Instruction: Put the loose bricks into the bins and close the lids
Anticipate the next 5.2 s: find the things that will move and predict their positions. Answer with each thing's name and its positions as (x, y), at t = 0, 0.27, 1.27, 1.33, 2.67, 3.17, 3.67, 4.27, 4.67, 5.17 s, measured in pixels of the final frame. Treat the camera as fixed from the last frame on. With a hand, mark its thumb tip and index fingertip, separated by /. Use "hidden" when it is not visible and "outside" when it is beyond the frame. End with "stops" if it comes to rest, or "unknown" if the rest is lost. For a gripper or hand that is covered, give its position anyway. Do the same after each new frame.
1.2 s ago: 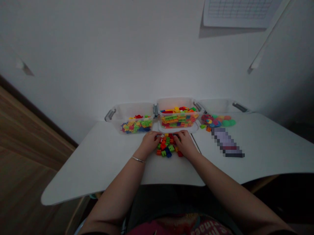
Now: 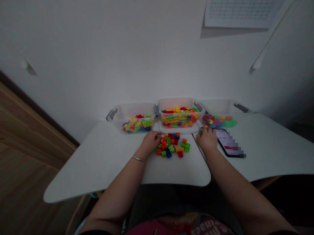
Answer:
bunch of green and orange bricks: (202, 130) (200, 132) (180, 138) (180, 138) (179, 138) (179, 138) (179, 138) (179, 138) hidden hidden
small orange brick: (184, 141) (184, 141) hidden hidden (187, 142) (196, 116) (190, 113) hidden hidden hidden
right hand: (200, 134)/(202, 129) (198, 134)/(198, 134) (181, 131)/(179, 132) (183, 130)/(179, 132) (186, 143)/(182, 143) (198, 119)/(195, 116) (189, 117)/(188, 111) (187, 132)/(184, 130) (180, 139)/(176, 134) (180, 138)/(177, 134)

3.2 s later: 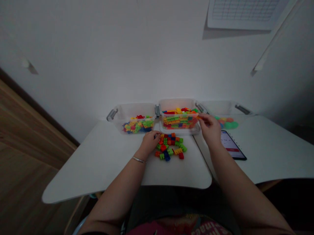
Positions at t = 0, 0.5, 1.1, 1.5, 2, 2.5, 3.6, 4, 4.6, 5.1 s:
small orange brick: (198, 117) (191, 114) hidden hidden hidden hidden hidden hidden hidden hidden
flat orange brick: hidden hidden hidden hidden (181, 137) (182, 134) (177, 139) (196, 119) (196, 111) hidden
left hand: (159, 135)/(161, 134) (159, 134)/(162, 135) (161, 135)/(163, 134) (162, 133)/(163, 134) (162, 134)/(164, 133) (177, 146)/(176, 134) (169, 140)/(171, 135) (167, 138)/(168, 131) (166, 138)/(164, 134) (166, 138)/(164, 133)
right hand: (200, 120)/(197, 117) (191, 118)/(189, 112) (189, 133)/(185, 131) (182, 140)/(177, 135) (181, 139)/(178, 135) (181, 135)/(179, 132) (176, 142)/(173, 137) (195, 121)/(194, 117) (196, 113)/(192, 110) (195, 115)/(197, 109)

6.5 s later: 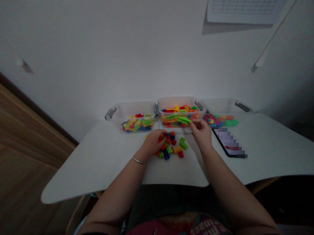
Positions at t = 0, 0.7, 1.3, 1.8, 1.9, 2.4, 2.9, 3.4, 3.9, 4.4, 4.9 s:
long green brick: (184, 120) (187, 110) (186, 109) (186, 109) (186, 109) (186, 109) (186, 109) (186, 109) (186, 109) hidden hidden
green rectangular brick: (184, 145) (184, 145) (184, 145) (183, 143) (183, 141) (183, 140) (181, 139) (174, 137) (169, 132) (173, 110) hidden
left hand: (165, 139)/(168, 134) (157, 139)/(164, 135) (158, 138)/(164, 135) (159, 138)/(165, 134) (159, 137)/(165, 134) (160, 137)/(164, 134) (160, 137)/(165, 135) (170, 141)/(173, 134) (163, 135)/(165, 132) (157, 133)/(159, 125) (158, 132)/(161, 130)
right hand: (190, 122)/(190, 122) (194, 112)/(192, 110) (196, 115)/(194, 109) (182, 144)/(180, 137) (182, 142)/(181, 136) (187, 143)/(183, 134) (183, 142)/(180, 138) (175, 137)/(173, 135) (172, 134)/(169, 130) (172, 110)/(171, 111) (185, 115)/(179, 111)

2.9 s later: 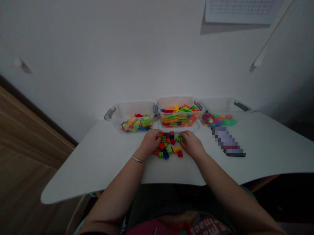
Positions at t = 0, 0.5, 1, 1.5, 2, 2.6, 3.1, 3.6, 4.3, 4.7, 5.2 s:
green rectangular brick: (179, 139) (172, 136) (168, 132) (171, 110) hidden hidden hidden hidden hidden hidden hidden
small green brick: (180, 139) (180, 139) (180, 139) (180, 139) (180, 139) (182, 135) (182, 137) (184, 108) (172, 110) hidden hidden
left hand: (159, 137)/(164, 134) (168, 140)/(172, 134) (162, 135)/(163, 132) (156, 132)/(158, 125) (156, 131)/(160, 130) (158, 132)/(161, 130) (158, 132)/(161, 130) (156, 132)/(160, 130) (157, 132)/(161, 132) (159, 135)/(163, 134) (159, 135)/(163, 134)
right hand: (181, 142)/(179, 138) (174, 136)/(172, 134) (170, 133)/(167, 130) (170, 110)/(169, 111) (183, 115)/(177, 111) (182, 136)/(180, 134) (182, 138)/(180, 135) (184, 111)/(182, 106) (173, 113)/(171, 111) (175, 123)/(171, 115) (174, 140)/(171, 137)

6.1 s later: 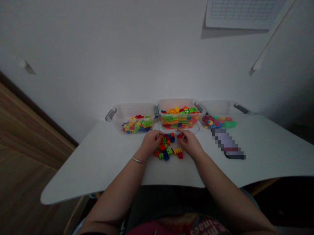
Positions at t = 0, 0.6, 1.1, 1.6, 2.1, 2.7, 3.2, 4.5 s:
small red brick: (180, 136) (177, 113) hidden hidden hidden hidden hidden hidden
red square brick: (180, 155) (180, 155) (180, 155) (180, 155) (182, 147) (184, 141) (188, 120) hidden
right hand: (180, 137)/(177, 130) (176, 114)/(175, 111) (177, 124)/(176, 112) (178, 141)/(177, 134) (180, 142)/(178, 140) (183, 144)/(180, 139) (185, 121)/(184, 118) (173, 134)/(169, 132)

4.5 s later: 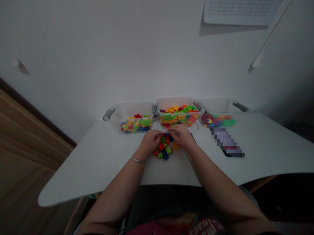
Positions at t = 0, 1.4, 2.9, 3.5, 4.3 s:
orange square brick: (171, 133) (182, 107) hidden hidden hidden
yellow rectangular brick: (176, 145) (176, 145) (177, 143) (179, 139) (183, 112)
right hand: (171, 133)/(167, 131) (182, 110)/(184, 106) (177, 140)/(174, 136) (178, 142)/(176, 138) (182, 114)/(181, 112)

